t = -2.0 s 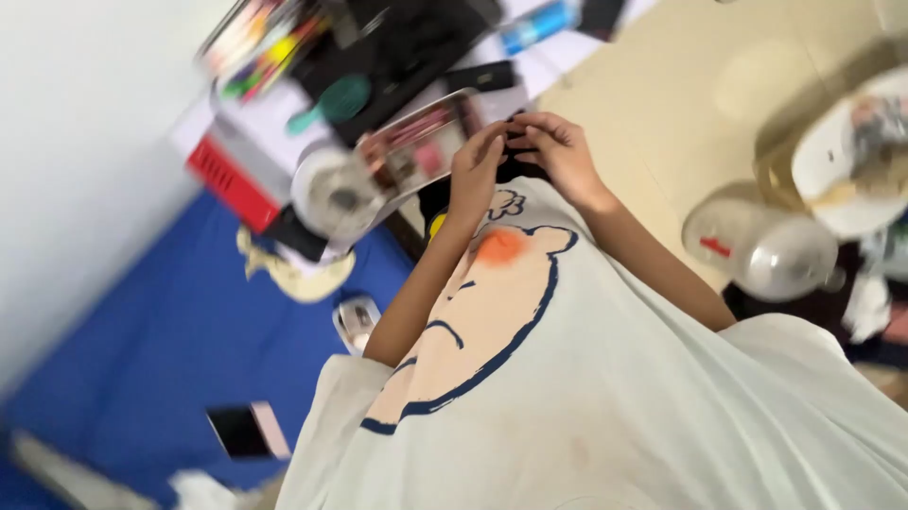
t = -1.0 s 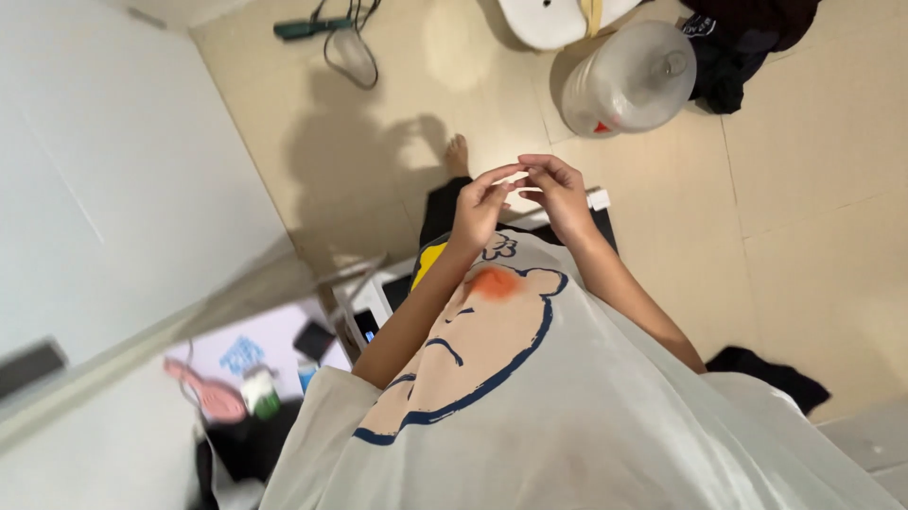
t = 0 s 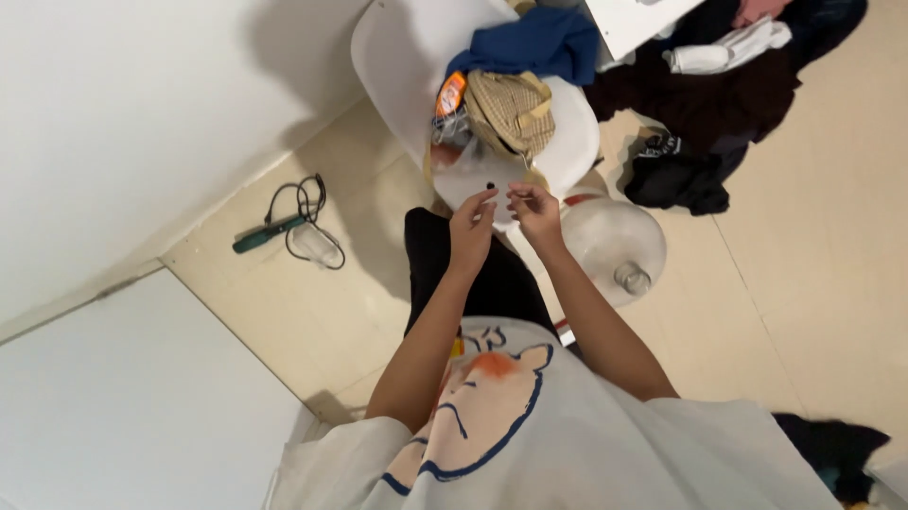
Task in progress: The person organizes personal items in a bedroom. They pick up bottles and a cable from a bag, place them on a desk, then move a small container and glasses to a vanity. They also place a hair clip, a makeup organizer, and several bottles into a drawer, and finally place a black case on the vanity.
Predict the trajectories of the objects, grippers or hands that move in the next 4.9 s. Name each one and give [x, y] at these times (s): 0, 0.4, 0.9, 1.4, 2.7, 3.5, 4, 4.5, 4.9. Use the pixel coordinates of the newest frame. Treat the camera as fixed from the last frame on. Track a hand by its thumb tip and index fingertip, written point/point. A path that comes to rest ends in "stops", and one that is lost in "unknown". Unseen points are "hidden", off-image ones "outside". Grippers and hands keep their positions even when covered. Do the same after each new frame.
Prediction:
beige checkered bag: [508, 111] [508, 111] [525, 125] [531, 191] [491, 235] [455, 230] [453, 243] [455, 237] [449, 232]
blue spray bottle: hidden hidden hidden hidden hidden hidden [431, 263] [563, 246] [472, 305]
cream spray bottle with brown cap: hidden hidden hidden hidden [477, 233] [464, 241] [454, 247] [607, 233] [488, 284]
white wired earphones: [448, 130] [448, 130] [448, 130] [497, 171] [460, 177] [459, 174] [405, 186] [401, 193] [407, 189]
left hand: [489, 202]/[496, 188] [486, 146]/[490, 140] [490, 141]/[489, 139] [513, 193]/[496, 181] [432, 257]/[445, 251] [444, 297]/[483, 255] [387, 279]/[391, 239] [392, 296]/[420, 258] [419, 294]/[419, 297]
right hand: [512, 196]/[509, 185] [491, 147]/[495, 136] [512, 147]/[513, 130] [509, 231]/[511, 222] [469, 248]/[479, 239] [408, 266]/[416, 242] [439, 291]/[446, 266] [565, 280]/[547, 222] [485, 341]/[478, 290]

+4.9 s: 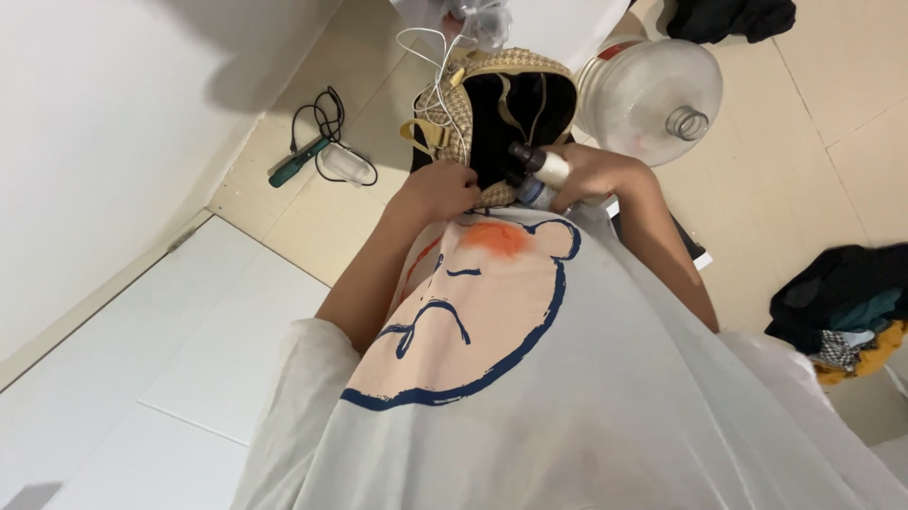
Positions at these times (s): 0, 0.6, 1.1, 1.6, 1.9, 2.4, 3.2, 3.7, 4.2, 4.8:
beige checkered bag: [497, 120] [506, 88] [517, 68] outside outside [520, 24] [548, 27] [540, 27] stops
blue spray bottle: [533, 191] [527, 175] [565, 144] [545, 129] [569, 123] [676, 151] [677, 129] [585, 146] [531, 130] [546, 134]
cream spray bottle with brown cap: [548, 167] [554, 161] [594, 124] [585, 117] [616, 107] [754, 134] [741, 108] [627, 132] [558, 119] [576, 122]
white wired earphones: [437, 85] [450, 48] [456, 53] [514, 23] [528, 6] [535, 52] [550, 59] [494, 77] [472, 61] [472, 76]
left hand: [480, 190]/[478, 194] [479, 128]/[470, 138] [468, 73]/[435, 106] [571, 39]/[516, 54] [588, 30]/[541, 52] [538, 48]/[532, 58] [557, 40]/[525, 63] [512, 90]/[506, 84] [474, 79]/[474, 68] [482, 96]/[484, 99]
right hand: [553, 223]/[536, 176] [551, 206]/[555, 179] [575, 174]/[579, 151] [547, 153]/[554, 52] [569, 161]/[561, 111] [671, 203]/[671, 120] [679, 171]/[663, 93] [588, 177]/[585, 127] [534, 152]/[536, 128] [544, 153]/[551, 126]

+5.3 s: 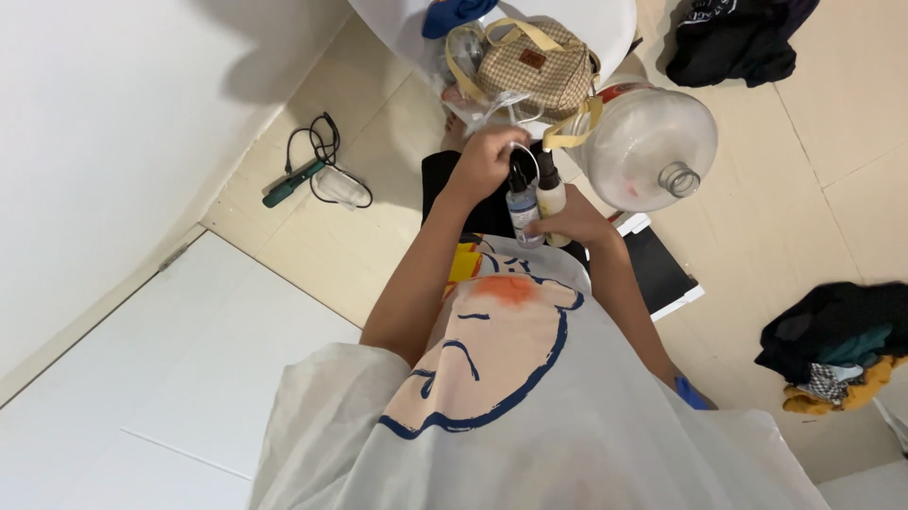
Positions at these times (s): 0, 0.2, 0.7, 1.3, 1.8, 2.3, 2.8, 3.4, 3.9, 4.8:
blue spray bottle: [522, 207] [530, 214] [536, 298] [558, 261] [611, 192] [600, 205] [444, 456] outside outside outside
cream spray bottle with brown cap: [550, 198] [558, 206] [577, 300] [583, 257] [617, 211] [631, 204] [459, 374] [477, 509] outside outside
white wired earphones: [504, 125] [486, 161] [528, 210] [526, 183] [525, 178] [521, 151] [455, 314] [494, 404] [572, 472] outside
small cosmetic tube with white cap: hidden hidden [556, 277] hidden hidden hidden [438, 376] hidden hidden hidden
left hand: [513, 141]/[531, 146] [482, 184]/[488, 195] [564, 171]/[568, 207] [545, 184]/[542, 203] [555, 189]/[560, 194] [529, 170]/[549, 173] [464, 383]/[460, 376] [506, 473]/[505, 464] outside outside
right hand: [522, 234]/[529, 203] [533, 242]/[536, 205] [551, 329]/[537, 268] [558, 289]/[561, 212] [610, 201]/[595, 172] [568, 221]/[594, 172] [479, 410]/[441, 389] [516, 509]/outside outside outside

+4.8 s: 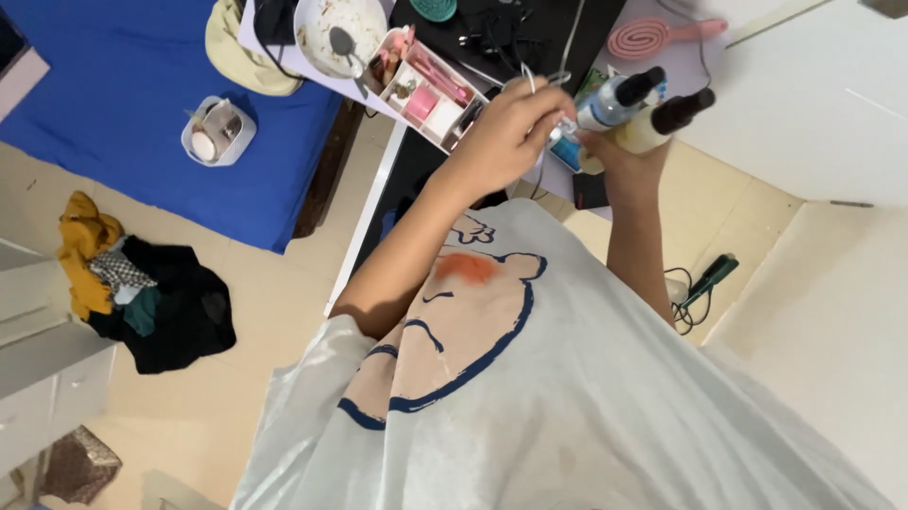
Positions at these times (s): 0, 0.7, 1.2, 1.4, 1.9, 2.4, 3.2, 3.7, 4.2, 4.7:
blue spray bottle: [611, 102] [584, 88] [562, 89] [572, 107] [613, 126] [597, 136] [600, 129] [596, 123] stops
cream spray bottle with brown cap: [650, 127] [621, 128] [589, 138] [593, 161] [651, 192] [628, 149] [621, 150] [618, 147] stops
white wired earphones: [539, 96] [511, 54] [499, 80] stops
small cosmetic tube with white cap: hidden hidden hidden [604, 91] [694, 152] [691, 140] [688, 121] [654, 75] [423, 46] [341, 31]
left hand: [558, 112]/[572, 120] [564, 51]/[580, 16] [526, 83]/[583, 27] [565, 119]/[594, 85] [618, 146]/[634, 110] [593, 143]/[614, 123] [604, 141]/[612, 107] [581, 139]/[580, 121] [424, 102]/[426, 96] [368, 127]/[374, 126]
right hand: [578, 130]/[613, 94] [558, 104]/[602, 63] [530, 98]/[579, 77] [546, 128]/[586, 113] [658, 161]/[670, 165] [628, 121]/[654, 131] [624, 126]/[661, 133] [636, 103]/[619, 105] [428, 72]/[442, 53] [365, 64]/[364, 46]

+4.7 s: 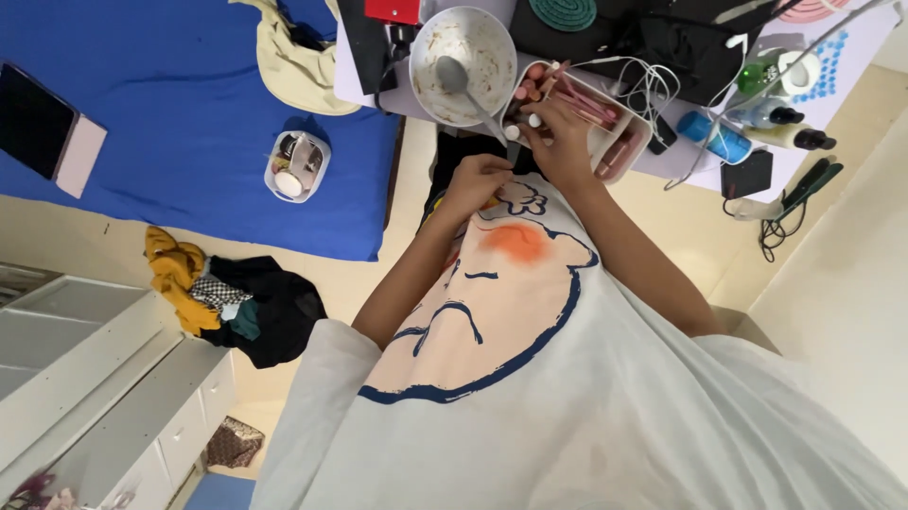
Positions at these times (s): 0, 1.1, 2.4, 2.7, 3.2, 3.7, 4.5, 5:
small cosmetic tube with white cap: [531, 125] [523, 153] [545, 146] [545, 146] hidden hidden hidden hidden
black square case: [746, 174] [746, 174] [733, 162] [730, 169] [691, 195] [425, 222] [311, 226] [288, 214]
left hand: [513, 174]/[511, 165] [520, 161]/[515, 161] [711, 209]/[688, 216] [706, 206]/[685, 217] [721, 196]/[700, 186] [424, 214]/[434, 210] [301, 228]/[303, 220] [284, 219]/[282, 219]
right hand: [518, 120]/[520, 105] [613, 154]/[638, 137] [717, 185]/[775, 148] [715, 180]/[760, 157] [680, 223]/[723, 158] [423, 260]/[387, 206] [288, 220]/[286, 212] [308, 161]/[281, 147]

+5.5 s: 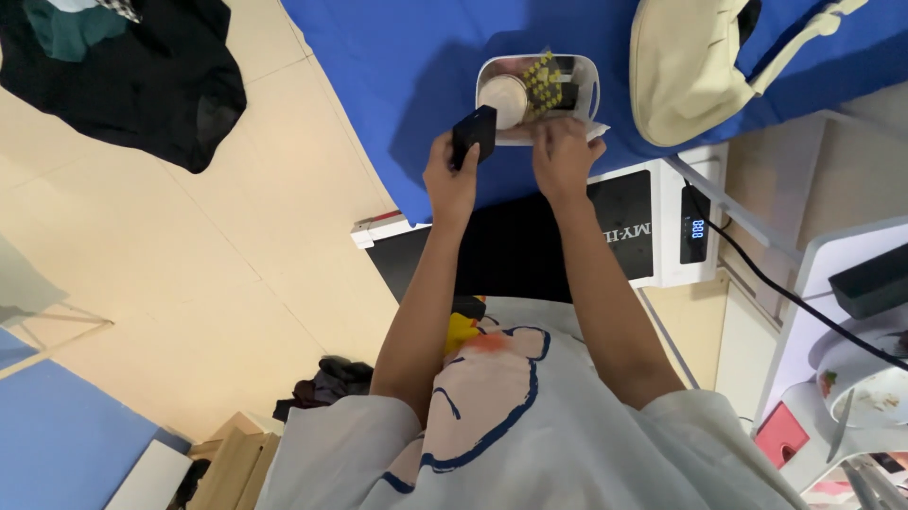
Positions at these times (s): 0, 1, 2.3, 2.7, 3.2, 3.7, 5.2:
black square case: [474, 136] [566, 120] [561, 103] stops
yellow checkered hair clip: [542, 85] [542, 85] [518, 89] [526, 101] [600, 107] [596, 105] hidden
flat white packet: [575, 130] [592, 126] [590, 132] [585, 134] [575, 138] [565, 142] [553, 137]
left hand: [473, 142]/[458, 131] [567, 126]/[571, 109] [534, 116]/[532, 106] [536, 107]/[526, 110] [551, 126]/[554, 117] [545, 141]/[554, 140] [514, 156]/[540, 139]
right hand: [544, 133]/[542, 124] [546, 131]/[542, 139] [569, 134]/[563, 122] [525, 148]/[533, 99] [614, 134]/[616, 125] [614, 121]/[614, 114] [593, 131]/[590, 112]

